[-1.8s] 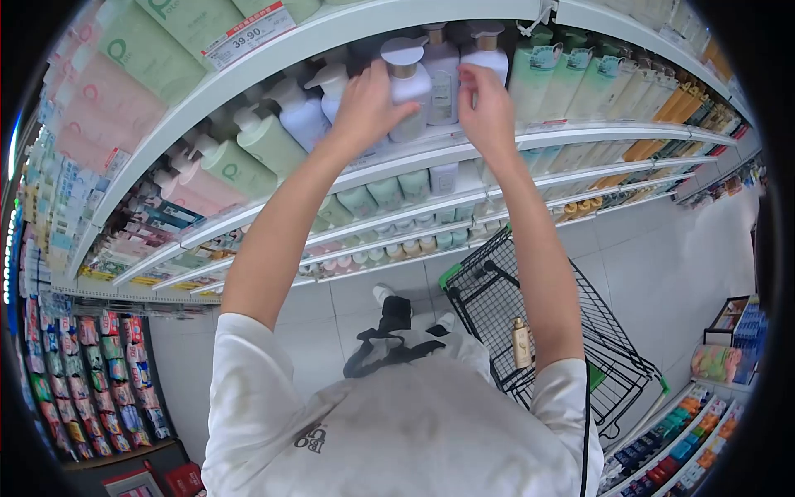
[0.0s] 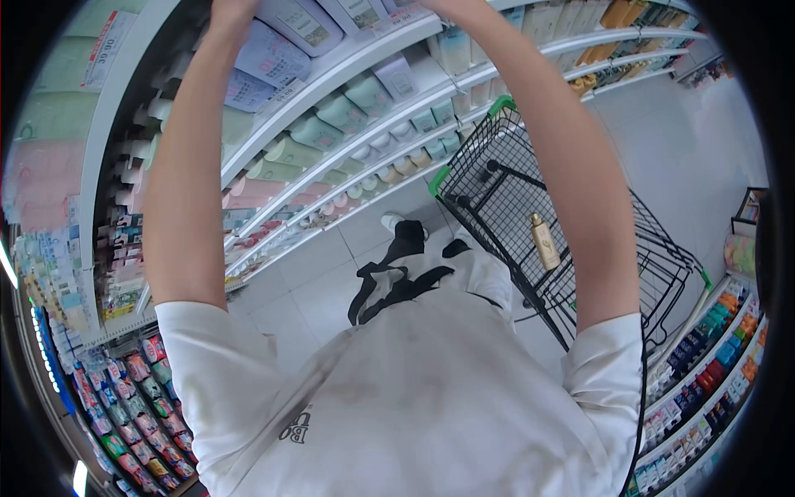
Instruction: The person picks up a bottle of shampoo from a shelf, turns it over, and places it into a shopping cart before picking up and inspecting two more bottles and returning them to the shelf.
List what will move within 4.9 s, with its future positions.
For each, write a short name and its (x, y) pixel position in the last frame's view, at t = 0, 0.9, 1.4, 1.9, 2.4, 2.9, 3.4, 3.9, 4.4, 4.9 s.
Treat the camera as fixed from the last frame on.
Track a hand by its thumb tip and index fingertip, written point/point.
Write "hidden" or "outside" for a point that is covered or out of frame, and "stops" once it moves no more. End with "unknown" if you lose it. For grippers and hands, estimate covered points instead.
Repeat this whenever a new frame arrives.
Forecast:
round lavender pump bottle: (581, 220) (581, 220) (581, 220) (581, 220) (581, 220) (581, 220) (583, 219) (579, 223) (560, 236) (378, 358)
left hand: outside outside (220, 18)/(222, 10) (332, 231)/(342, 243) (331, 313)/(331, 311) (376, 256)/(379, 252) (491, 243)/(494, 243) (488, 246)/(491, 243) (487, 244)/(486, 226) (398, 375)/(420, 300)
right hand: outside (515, 183)/(510, 181) (474, 232)/(476, 227) (470, 232)/(476, 231) (464, 234)/(475, 238) (498, 236)/(496, 234) (560, 207)/(567, 198) (559, 220)/(562, 206) (576, 248)/(587, 233) (383, 381)/(383, 335)

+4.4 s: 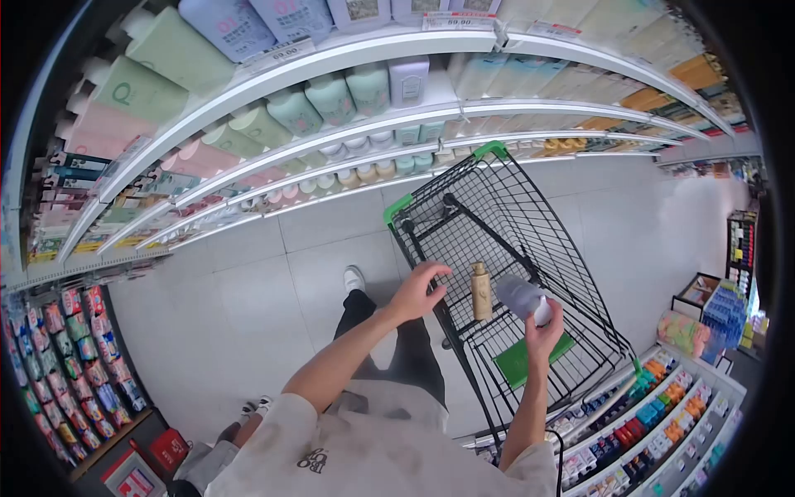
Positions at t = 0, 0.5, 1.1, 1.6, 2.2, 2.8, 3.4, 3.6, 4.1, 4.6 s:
round lavender pump bottle: (522, 299) (361, 422) (225, 353) (222, 411) (231, 465) (222, 451) (188, 382) (171, 347) (163, 314) (181, 332)
black and green shopping cart: (509, 286) (509, 286) (500, 301) (506, 303) (505, 309) (501, 308) (487, 302) (486, 298) (480, 297) (490, 296)
left hand: (443, 291)/(448, 272) (342, 434)/(385, 366) (209, 386)/(243, 321) (198, 403)/(267, 397) (207, 459)/(270, 438) (204, 453)/(254, 421) (167, 393)/(226, 359) (150, 359)/(211, 331) (139, 330)/(197, 304) (165, 358)/(203, 302)
right hand: (533, 314)/(548, 301) (351, 475)/(369, 445) (440, 316)/(451, 313) (440, 320)/(444, 321) (435, 334)/(440, 336) (435, 338)/(441, 333) (423, 330)/(428, 327) (421, 330)/(424, 327) (410, 332)/(413, 329) (284, 267)/(281, 261)

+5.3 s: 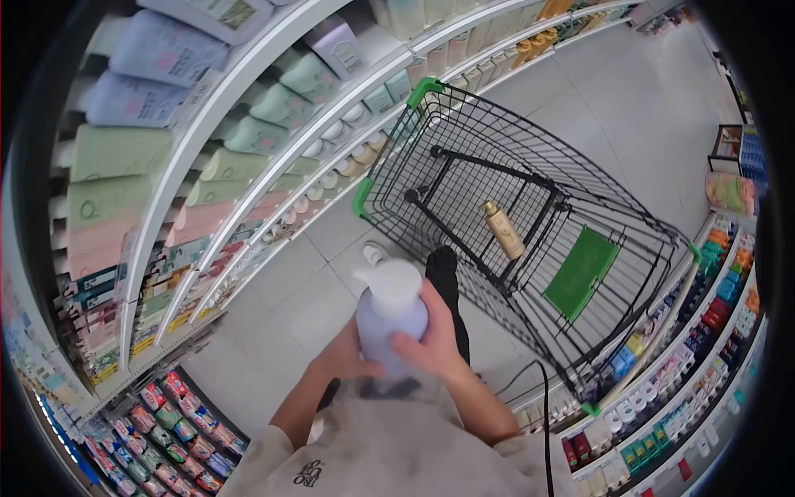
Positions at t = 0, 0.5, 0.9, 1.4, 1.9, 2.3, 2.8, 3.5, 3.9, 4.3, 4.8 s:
round lavender pump bottle: (391, 323) (457, 270) (387, 223) (223, 302) (218, 315) (194, 323) (199, 317) (263, 200) (241, 183) (240, 180) (227, 191)
left hand: (384, 369)/(378, 302) (465, 311)/(452, 255) (343, 285)/(404, 245) (206, 336)/(273, 315) (200, 346)/(260, 324) (211, 379)/(204, 303) (220, 370)/(198, 299) (147, 132)/(137, 115) (146, 125)/(136, 114) (155, 125)/(142, 109) (163, 108)/(155, 99)
right hand: (388, 342)/(395, 282) (462, 272)/(454, 240) (414, 138)/(367, 157) (200, 238)/(206, 221) (204, 342)/(221, 285) (183, 355)/(196, 291) (188, 350)/(204, 289) (251, 242)/(297, 166) (226, 219)/(264, 144) (227, 213)/(264, 145) (211, 227)/(251, 145)

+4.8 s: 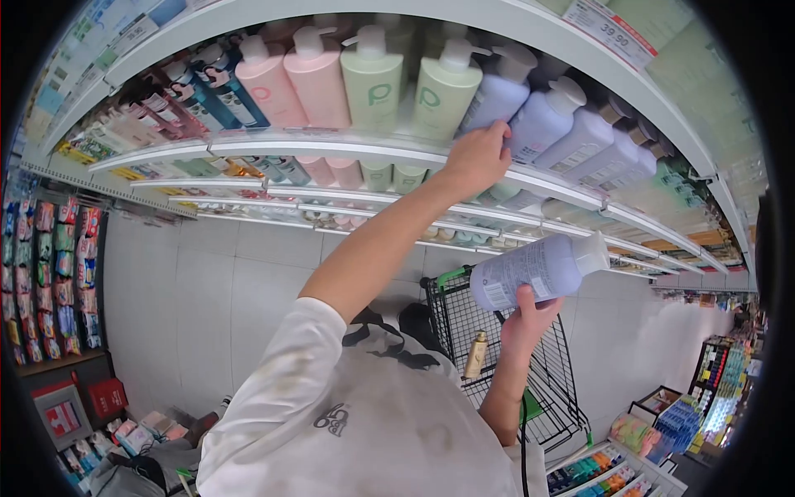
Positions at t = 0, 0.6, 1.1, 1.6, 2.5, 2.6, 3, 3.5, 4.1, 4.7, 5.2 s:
round lavender pump bottle: (532, 273) (550, 279) (561, 277) (563, 277) (548, 160) (536, 138) (453, 173) (374, 261) (371, 269) (400, 240) (521, 99)
round lavender pump bottle: (496, 103) (495, 93) (494, 89) (494, 89) (495, 93) (495, 93) (495, 93) (479, 100) (481, 95) (484, 87) hidden
left hand: (505, 153)/(504, 137) (499, 136)/(498, 132) (499, 132)/(498, 131) (497, 138)/(490, 127) (453, 139)/(466, 131) (443, 143)/(458, 132) (463, 220)/(449, 160) (384, 308)/(381, 236) (382, 313)/(380, 240) (412, 284)/(403, 212) (534, 141)/(499, 67)
right hand: (525, 285)/(549, 267) (537, 289)/(559, 272) (540, 286)/(567, 268) (540, 283)/(568, 262) (505, 175)/(562, 152) (495, 160)/(557, 135) (436, 215)/(486, 154) (503, 91)/(505, 50) (493, 89)/(504, 48) (498, 68)/(506, 30) (545, 83)/(549, 48)

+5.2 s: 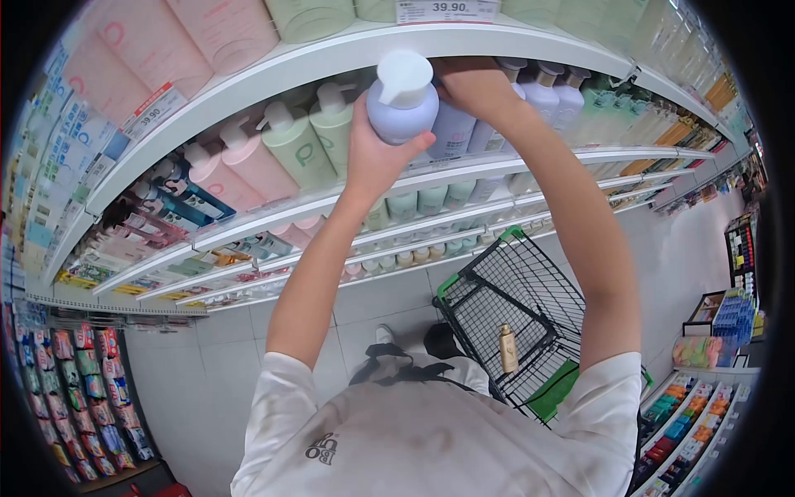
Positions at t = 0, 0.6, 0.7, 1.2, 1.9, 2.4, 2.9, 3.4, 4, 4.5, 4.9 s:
round lavender pump bottle: (402, 109) (411, 112) (412, 113) (408, 123) (409, 123) (403, 121) (405, 121) (403, 144) stops
black and green shopping cart: (532, 333) (532, 333) (532, 333) (532, 333) (532, 333) (532, 333) (537, 345) (535, 349) (526, 359) (484, 373) (436, 378)
left hand: (435, 137)/(384, 89) (427, 136)/(395, 98) (423, 138)/(393, 99) (422, 157)/(379, 120) (424, 146)/(386, 106) (424, 147)/(379, 110) (422, 155)/(376, 110) (399, 257)/(384, 221) (309, 430)/(309, 429) (275, 405)/(278, 401) (256, 436)/(259, 435)
right hand: (434, 80)/(422, 48) (441, 105)/(422, 69) (428, 95)/(419, 69) (414, 92)/(413, 62) (395, 92)/(405, 67) (430, 100)/(418, 76) (464, 356)/(475, 346) (471, 349)/(476, 346) (458, 361)/(465, 364) (403, 381)/(414, 383) (358, 388)/(373, 390)

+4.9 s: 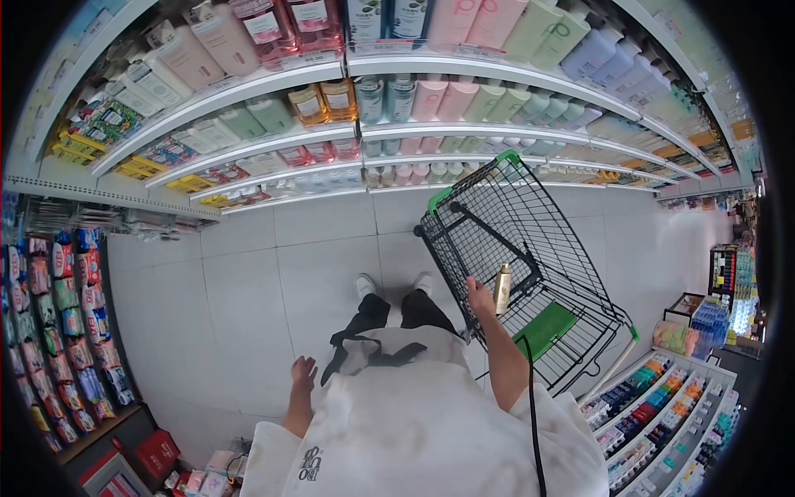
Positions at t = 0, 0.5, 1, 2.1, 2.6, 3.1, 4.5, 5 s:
gold pump bottle: (502, 290) (502, 290) (502, 290) (426, 313) (420, 307) (423, 288) (114, 266) (135, 289)
black and green shopping cart: (525, 276) (499, 281) (462, 286) (423, 282) (428, 283) (442, 307) (400, 320) (418, 322)
left hand: (301, 356)/(302, 355) (301, 342)/(300, 339) (256, 326)/(260, 324) (328, 279)/(311, 248) (332, 280)/(318, 251) (338, 272)/(326, 247) (102, 261)/(122, 252) (117, 281)/(150, 285)
right hand: (470, 274)/(472, 283) (420, 291)/(426, 293) (402, 291)/(409, 296) (428, 288)/(441, 286) (416, 308)/(430, 301) (439, 287)/(464, 284) (353, 313)/(367, 313) (372, 317)/(384, 321)

